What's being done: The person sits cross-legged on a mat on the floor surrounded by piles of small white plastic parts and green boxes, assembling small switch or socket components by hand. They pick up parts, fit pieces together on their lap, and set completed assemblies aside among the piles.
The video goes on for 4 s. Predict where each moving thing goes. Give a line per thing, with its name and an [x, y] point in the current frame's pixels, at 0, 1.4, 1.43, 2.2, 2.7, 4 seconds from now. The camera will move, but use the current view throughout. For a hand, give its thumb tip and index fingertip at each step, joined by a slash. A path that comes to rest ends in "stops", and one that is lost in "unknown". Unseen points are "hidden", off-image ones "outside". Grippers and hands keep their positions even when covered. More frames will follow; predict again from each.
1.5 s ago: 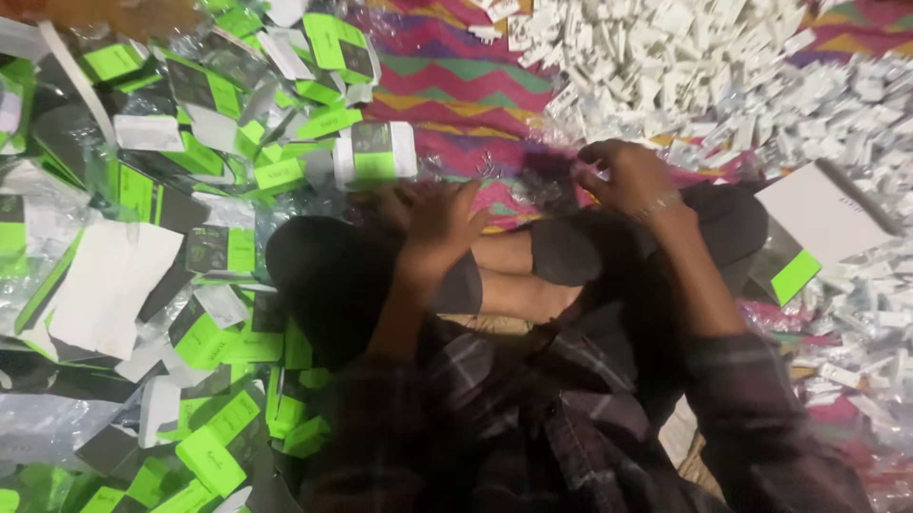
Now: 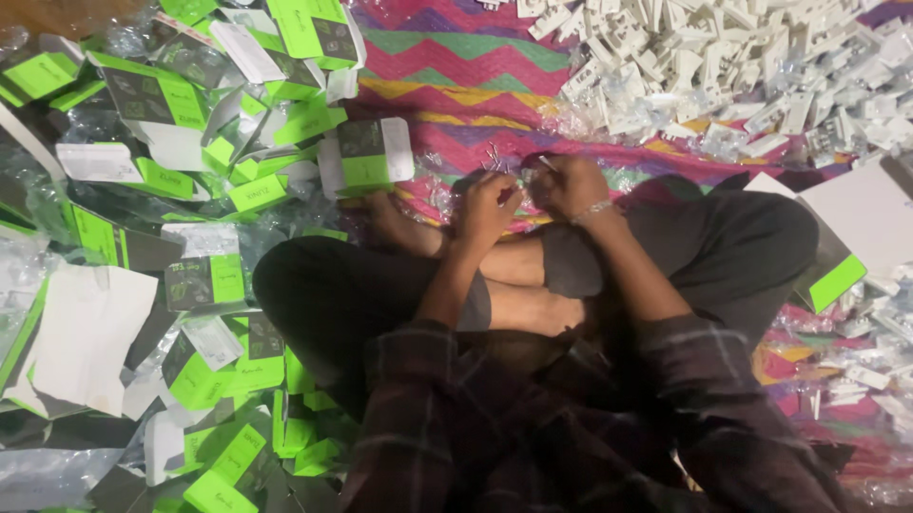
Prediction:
small screwdriver: [548, 165] [575, 168] [575, 172] [585, 127] hidden hidden
small clear screw packet: [514, 184] [533, 187] [531, 186] [533, 209] [499, 170] [487, 171]
left hand: [524, 194]/[517, 180] [544, 178]/[543, 177] [544, 176]/[544, 175] [539, 201]/[546, 193] [499, 167]/[500, 176] [490, 149]/[494, 151]
right hand: [528, 176]/[532, 170] [559, 187]/[559, 175] [562, 189]/[560, 180] [567, 113]/[563, 116] [498, 168]/[500, 163] [495, 187]/[492, 184]

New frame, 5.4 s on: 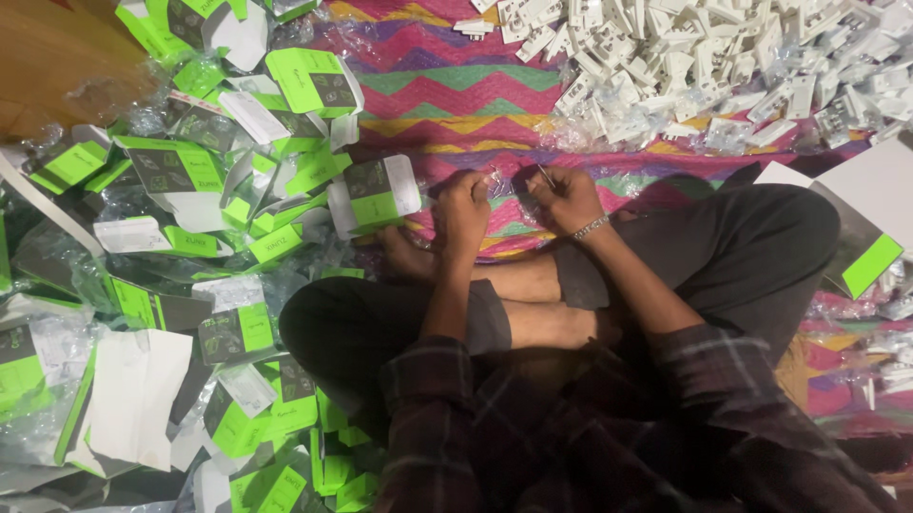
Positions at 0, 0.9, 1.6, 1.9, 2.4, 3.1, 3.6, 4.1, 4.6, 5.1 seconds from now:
small screwdriver: [548, 178] [551, 174] [539, 166] [537, 167] [531, 170] [528, 168] [531, 167] [519, 189] [508, 211] [513, 205]
small clear screw packet: [489, 182] [296, 265] hidden hidden hidden hidden hidden hidden hidden hidden
small clear screw packet: hidden hidden hidden hidden hidden hidden hidden [510, 217] [491, 209] [510, 223]
left hand: [486, 180]/[484, 174] [298, 268]/[318, 243] [466, 235]/[462, 225] [483, 236]/[476, 223] [492, 236]/[485, 219] [504, 248]/[496, 226] [567, 283]/[563, 259] [512, 211]/[512, 201] [494, 197]/[495, 191] [513, 218]/[514, 206]
right hand: [529, 182]/[527, 187] [533, 187]/[540, 180] [527, 172]/[528, 161] [525, 171]/[524, 157] [519, 169]/[517, 160] [518, 172]/[514, 159] [517, 168]/[517, 162] [512, 210]/[513, 212] [523, 225]/[508, 204] [534, 191]/[526, 181]

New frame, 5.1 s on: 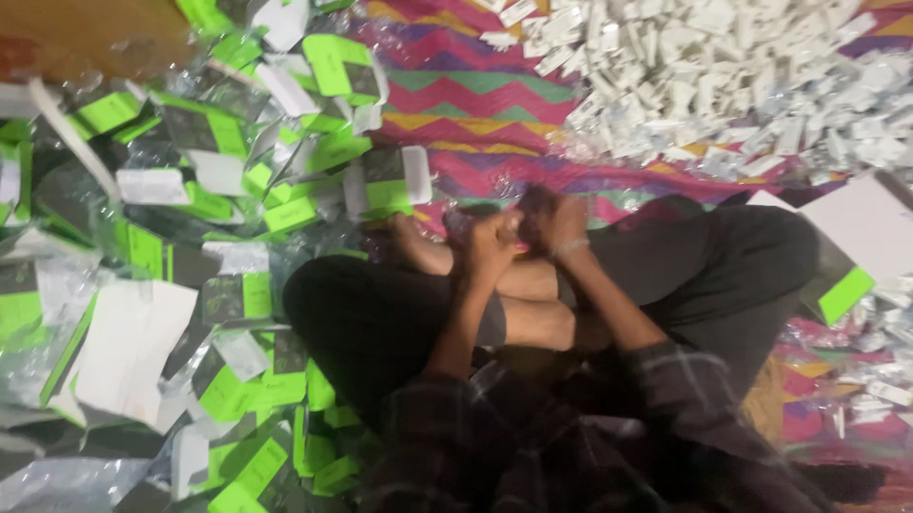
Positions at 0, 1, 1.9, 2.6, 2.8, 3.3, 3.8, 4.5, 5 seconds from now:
small screwdriver: [516, 208] [526, 197] [585, 180] [562, 201] [537, 204] [540, 176] [532, 204] [513, 227] [558, 176]
small clear screw packet: [511, 227] [516, 211] [501, 192] [517, 210] [517, 216] [319, 229] hidden hidden hidden
small clear screw packet: hidden hidden hidden hidden hidden hidden [513, 219] [503, 220] [526, 240]
left hand: [514, 222]/[516, 211] [509, 211]/[513, 218] [505, 198]/[500, 200] [518, 199]/[522, 204] [514, 212]/[521, 211] [397, 207]/[357, 189] [510, 220]/[511, 212] [500, 213]/[506, 212] [509, 238]/[513, 231]
right hand: [537, 197]/[531, 187] [507, 198]/[503, 212] [572, 178]/[578, 189] [552, 200]/[554, 198] [516, 225]/[513, 209] [533, 178]/[537, 176] [507, 221]/[508, 223] [520, 236]/[509, 222] [538, 171]/[537, 166]

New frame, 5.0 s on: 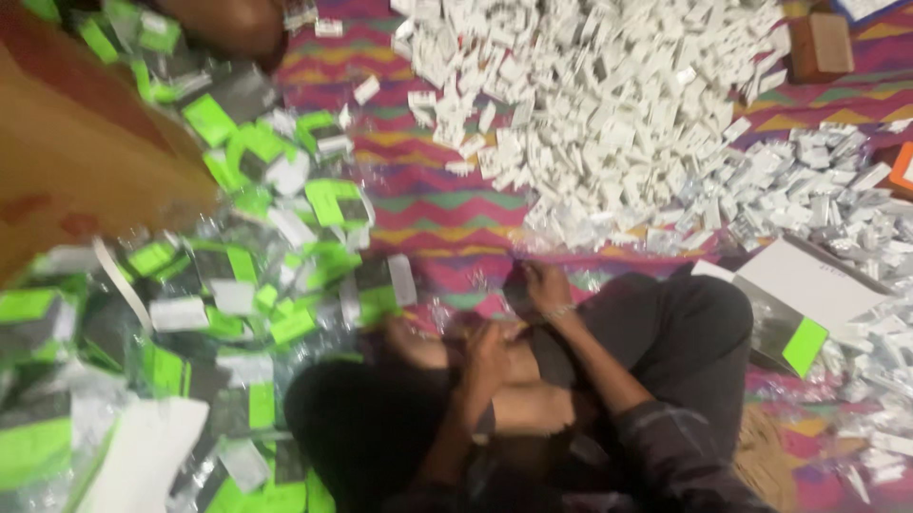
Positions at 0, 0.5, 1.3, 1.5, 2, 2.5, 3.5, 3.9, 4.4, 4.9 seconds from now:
small screwdriver: [528, 269] [517, 277] [499, 288] [506, 290] [568, 278] [552, 280] [546, 287] [544, 291] [539, 287] [536, 284]
small clear screw packet: [511, 329] [476, 308] [493, 296] [500, 297] [488, 285] [482, 291] [481, 295] [478, 292] [480, 289] [480, 285]
left hand: [495, 329]/[497, 322] [475, 305]/[481, 305] [494, 312]/[493, 319] [503, 313]/[499, 321] [492, 292]/[493, 289] [481, 291]/[479, 288] [478, 290]/[476, 287] [475, 290]/[475, 281] [481, 290]/[479, 289] [475, 286]/[474, 279]
right hand: [510, 267]/[509, 263] [473, 303]/[473, 310] [490, 283]/[490, 300] [498, 283]/[497, 298] [558, 277]/[564, 275] [547, 287]/[560, 287] [541, 294]/[556, 295] [540, 298]/[548, 291] [539, 300]/[543, 289] [536, 296]/[533, 277]

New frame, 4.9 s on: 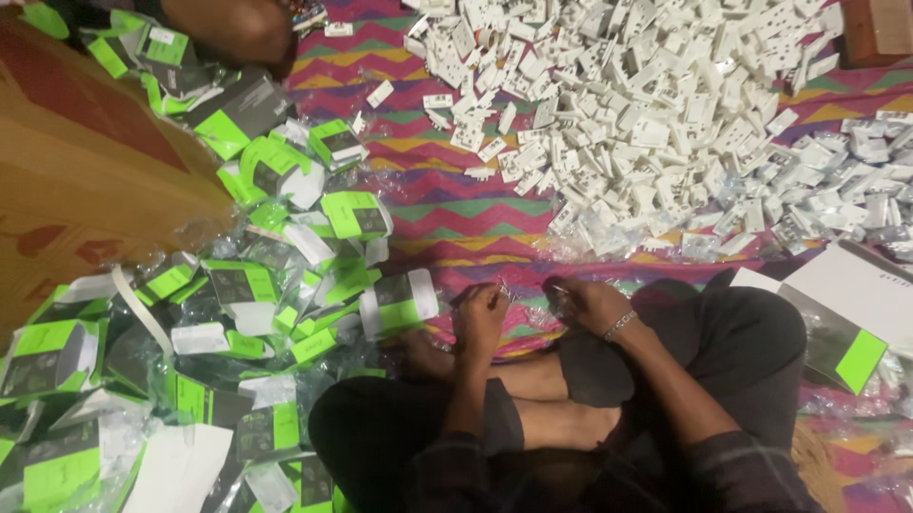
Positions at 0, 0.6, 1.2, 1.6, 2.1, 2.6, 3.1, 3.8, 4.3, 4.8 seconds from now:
small screwdriver: [562, 291] [514, 297] [495, 293] [507, 283] [516, 279] [521, 275] [517, 282] [521, 283] [516, 285] [526, 284]
right hand: [562, 303]/[558, 283] [518, 302]/[513, 289] [494, 299]/[491, 283] [500, 290]/[503, 297] [503, 289]/[503, 294] [504, 283]/[506, 294] [505, 291]/[507, 297] [506, 300]/[507, 300] [510, 290]/[510, 289] [513, 289]/[517, 288]

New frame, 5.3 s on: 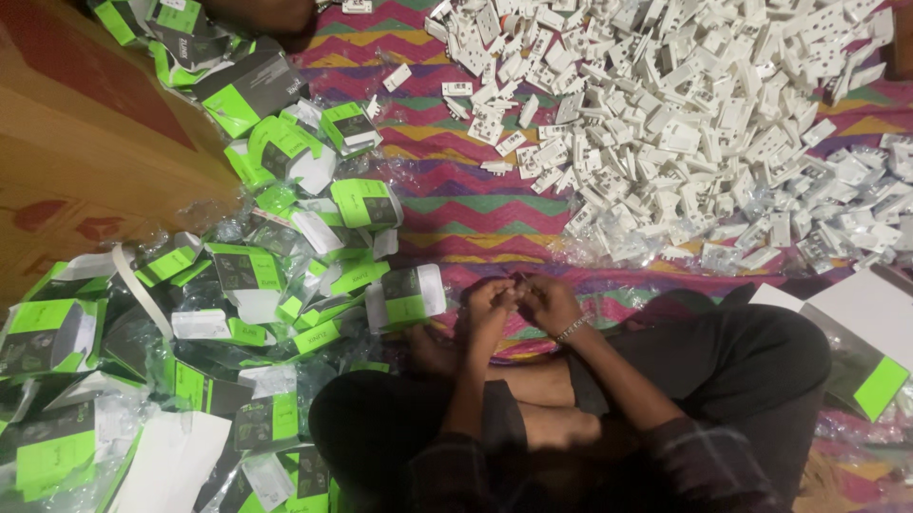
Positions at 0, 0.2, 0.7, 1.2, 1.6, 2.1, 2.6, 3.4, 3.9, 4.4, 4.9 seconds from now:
small screwdriver: [528, 286] [537, 284] [561, 278] [552, 284] [553, 283] [599, 265] [423, 357] [565, 296] [561, 322] [555, 321] [550, 328]
small clear screw packet: [516, 291] [522, 288] [540, 285] [528, 290] [539, 294] [518, 304] hidden hidden hidden hidden hidden
left hand: [515, 289]/[517, 281] [518, 291]/[522, 283] [535, 287]/[532, 275] [527, 290]/[528, 282] [538, 294]/[542, 301] [526, 300]/[519, 299] [538, 311]/[534, 304] [548, 324]/[541, 310] [559, 303]/[553, 291] [527, 305]/[532, 300] [534, 314]/[535, 309]
right hand: [521, 289]/[520, 287] [525, 284]/[526, 285] [542, 274]/[541, 276] [529, 288]/[526, 285] [534, 278]/[535, 285] [572, 249]/[573, 254] [515, 371]/[525, 325] [561, 310]/[564, 293] [552, 322]/[554, 311] [562, 329]/[561, 318] [556, 338]/[557, 332]

